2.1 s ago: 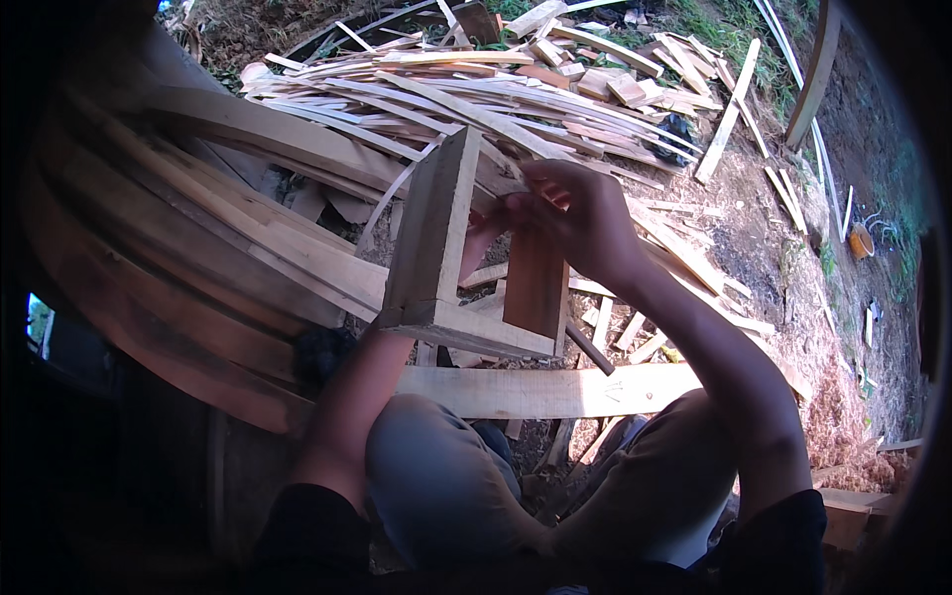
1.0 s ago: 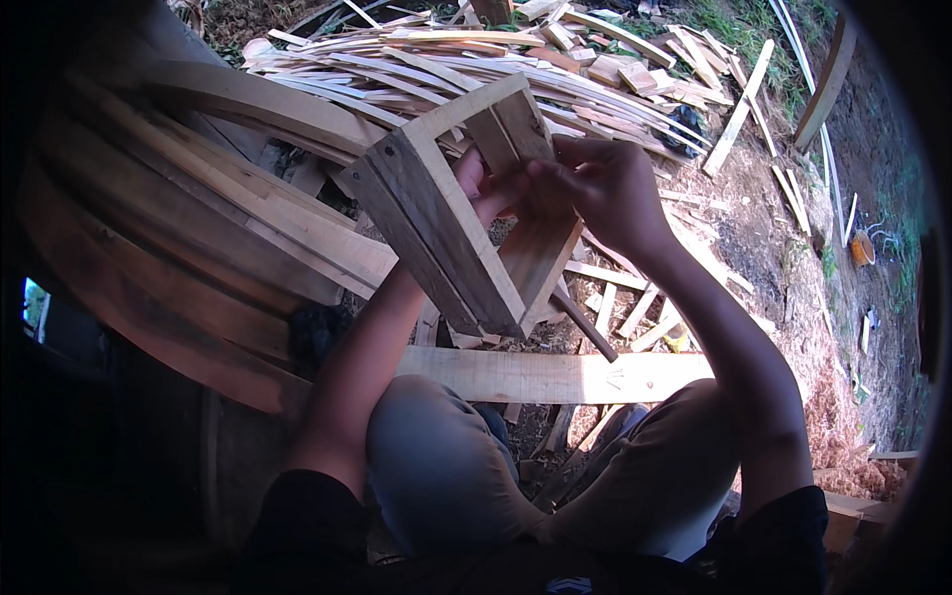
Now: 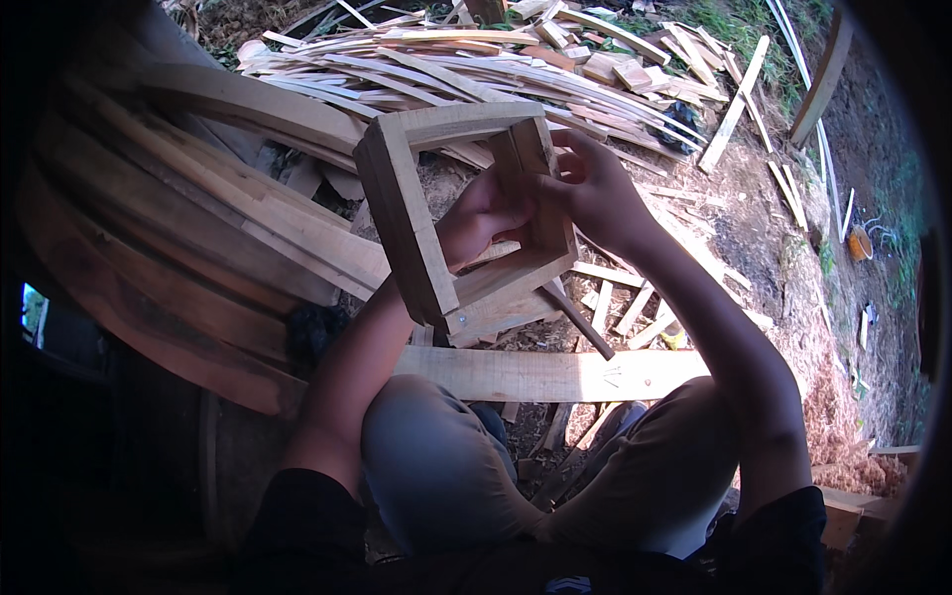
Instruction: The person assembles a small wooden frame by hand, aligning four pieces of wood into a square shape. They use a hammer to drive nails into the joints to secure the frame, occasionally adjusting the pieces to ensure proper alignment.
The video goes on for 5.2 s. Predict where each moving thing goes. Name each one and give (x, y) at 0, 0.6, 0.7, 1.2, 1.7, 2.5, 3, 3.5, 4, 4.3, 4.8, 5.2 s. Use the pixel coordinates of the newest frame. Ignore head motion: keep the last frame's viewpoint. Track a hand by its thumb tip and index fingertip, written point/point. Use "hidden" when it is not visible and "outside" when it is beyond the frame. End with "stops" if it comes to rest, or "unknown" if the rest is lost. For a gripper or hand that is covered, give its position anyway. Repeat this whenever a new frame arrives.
square wooden frame: (467, 213) (490, 221) (489, 218) (485, 240) (477, 249) (490, 217) (499, 215) (553, 191) (521, 172) (518, 177) (518, 170) (531, 236)
left hand: (529, 202)/(533, 163) (544, 241)/(551, 204) (545, 239)/(552, 203) (542, 245)/(549, 205) (533, 249)/(544, 206) (539, 214)/(547, 203) (546, 211)/(563, 213) (498, 170)/(490, 144) (475, 189)/(451, 146) (470, 195)/(439, 144) (469, 178)/(448, 124) (501, 200)/(500, 190)
right hand: (529, 177)/(531, 157) (531, 196)/(529, 187) (531, 194)/(529, 187) (527, 192)/(537, 194) (520, 190)/(520, 180) (531, 195)/(528, 186) (541, 192)/(536, 188) (586, 166)/(603, 129) (568, 176)/(578, 120) (576, 209)/(594, 124) (587, 172)/(579, 99) (573, 190)/(565, 169)

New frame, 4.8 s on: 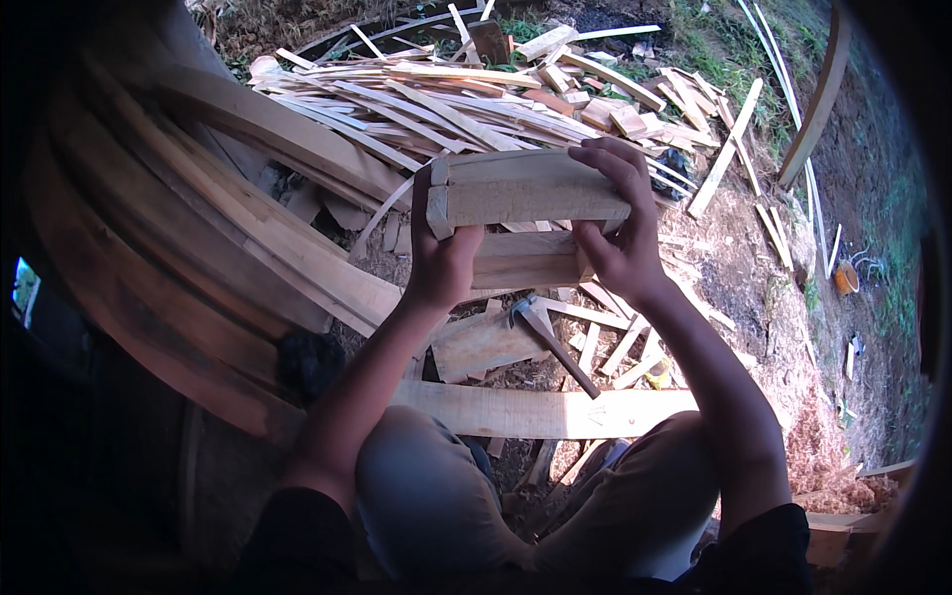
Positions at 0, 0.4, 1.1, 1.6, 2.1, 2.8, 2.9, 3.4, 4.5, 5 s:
square wooden frame: (524, 216) (530, 277) (540, 290) (532, 273) (519, 249) (503, 226) (512, 232) (522, 225) (516, 207) (510, 255)
left hand: (478, 220)/(462, 168) (504, 242)/(503, 232) (524, 252)/(523, 258) (512, 236)/(516, 231) (485, 226)/(484, 211) (473, 204)/(473, 202) (481, 203)/(479, 202) (485, 200)/(485, 205) (482, 204)/(471, 165) (460, 202)/(414, 164)
right hand: (586, 220)/(584, 153) (571, 236)/(565, 216) (550, 242)/(544, 232) (536, 230)/(537, 220) (534, 214)/(528, 170) (520, 301)/(514, 278) (522, 294)/(519, 284) (534, 283)/(528, 277) (562, 236)/(582, 161) (547, 296)/(560, 286)

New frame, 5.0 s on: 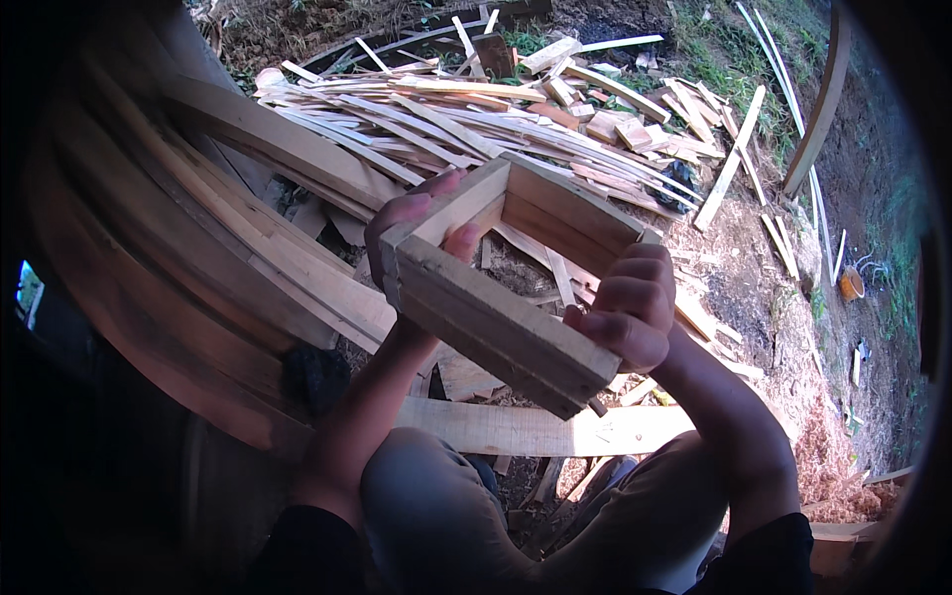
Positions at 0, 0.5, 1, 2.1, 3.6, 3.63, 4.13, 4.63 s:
square wooden frame: (518, 280) (521, 274) (506, 263) (516, 258) (506, 233) (508, 233) (529, 270) (506, 258)
left hand: (465, 223)/(417, 185) (451, 254)/(399, 266) (423, 265)/(376, 283) (444, 257)/(397, 276) (450, 221)/(432, 176) (452, 221)/(434, 176) (480, 226)/(483, 233) (467, 220)/(458, 205)
right hand: (556, 321)/(569, 313) (576, 300)/(626, 393) (575, 276)/(634, 389) (578, 278)/(630, 373) (555, 266)/(573, 185) (555, 263)/(576, 185) (569, 245)/(564, 241) (577, 224)/(606, 186)

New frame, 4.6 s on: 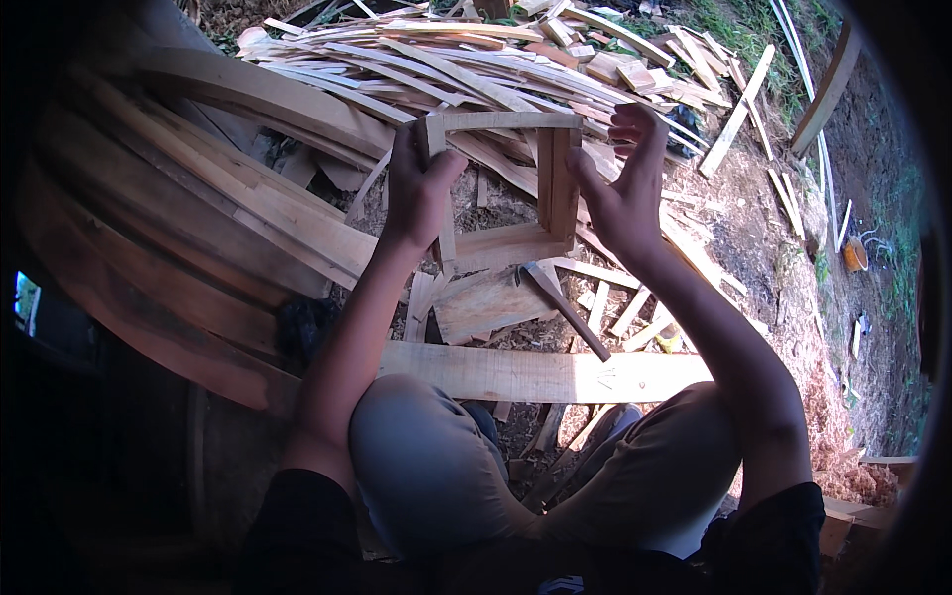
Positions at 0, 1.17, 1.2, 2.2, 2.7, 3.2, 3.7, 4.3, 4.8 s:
square wooden frame: (501, 189) (486, 187) (486, 189) (474, 271) (484, 269) (493, 274) stops
claw hammer with wooden handle: (567, 309) (567, 309) (567, 309) (552, 291) (582, 285) (533, 315) (523, 312) stops
left hand: (458, 148)/(448, 134) (448, 148)/(437, 140) (449, 149)/(437, 140) (484, 254)/(455, 215) (497, 251)/(459, 224) (530, 253)/(480, 232) (531, 249)/(479, 237) stops
right hand: (580, 152)/(611, 113) (562, 252)/(523, 238) (562, 252)/(523, 238) (568, 341)/(577, 306) (595, 329)/(603, 317) (565, 353)/(563, 341) (545, 348)/(541, 332) stops

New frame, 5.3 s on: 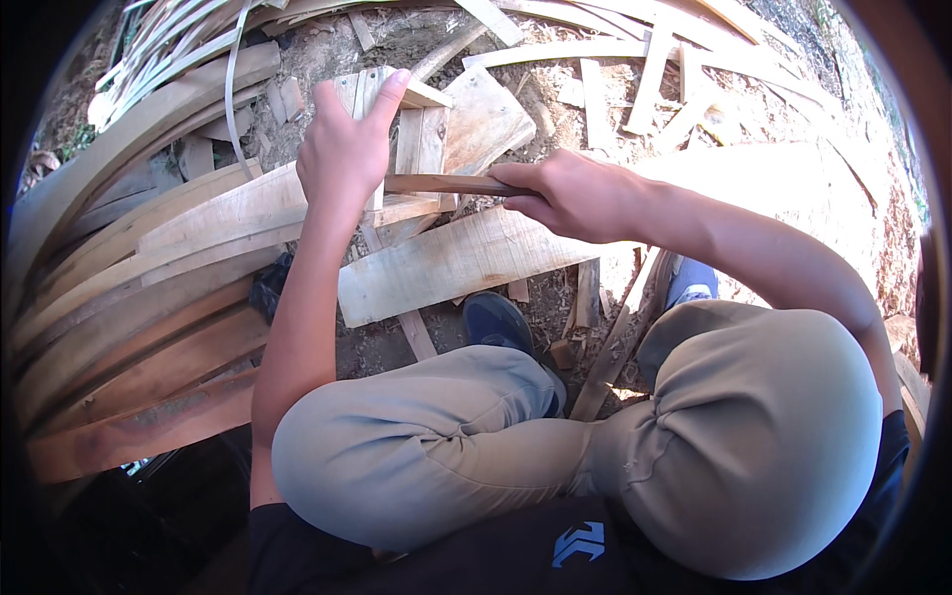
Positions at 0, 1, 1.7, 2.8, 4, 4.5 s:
square wooden frame: (394, 146) (396, 146) (396, 144) (352, 142) (439, 136) (436, 137)
claw hammer with wooden handle: (446, 184) (463, 187) (463, 179) (466, 99) stops
left hand: (405, 79)/(339, 97) (404, 76)/(334, 93) (404, 81)/(336, 97) (266, 90)/(273, 76) (321, 74)/(343, 88) (307, 82)/(349, 107)
right hand: (514, 205)/(509, 194) (530, 208)/(514, 187) (530, 202)/(521, 186) (503, 146)/(516, 63) (532, 143)/(506, 95) (513, 135)/(488, 113)

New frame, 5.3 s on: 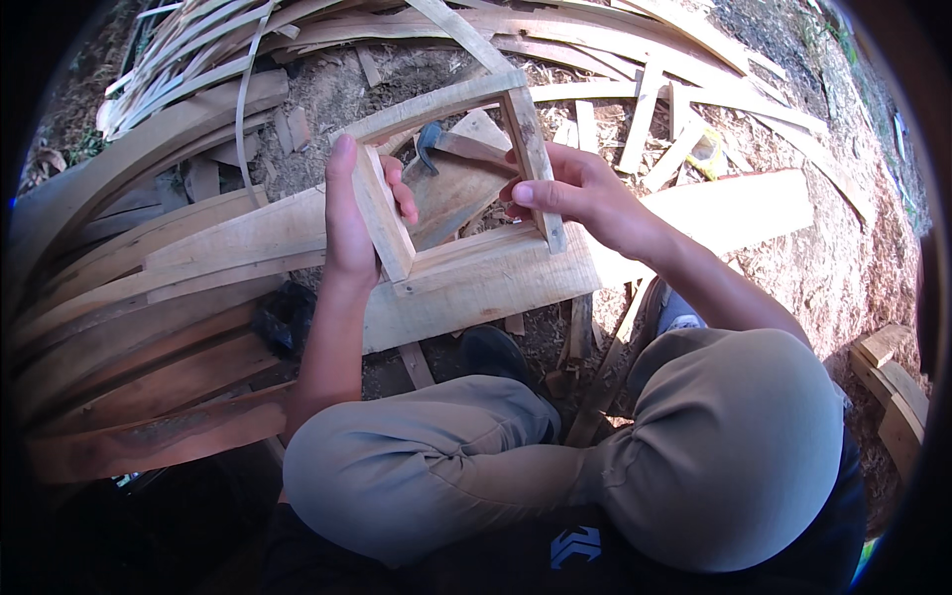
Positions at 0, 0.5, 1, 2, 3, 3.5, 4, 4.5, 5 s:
square wooden frame: (449, 181) (447, 182) (455, 192) (452, 167) (397, 224) (432, 238) (426, 201) stops
claw hammer with wooden handle: (473, 150) (473, 150) (473, 150) (473, 150) (527, 143) (720, 221) (732, 242) (716, 239) (721, 246)
left hand: (338, 136)/(393, 147) (334, 136)/(393, 141) (373, 155)/(407, 178) (379, 175)/(409, 183) (355, 240)/(371, 237) (381, 229)/(397, 213) (397, 174)/(401, 144) (415, 166)/(409, 142) (423, 157)/(416, 137)
right hand: (516, 189)/(504, 167) (517, 197)/(504, 172) (499, 167)/(503, 200) (492, 166)/(504, 171) (582, 193)/(581, 158) (742, 273)/(752, 258) (749, 296)/(761, 282) (708, 276)/(711, 262) (649, 261)/(650, 251)

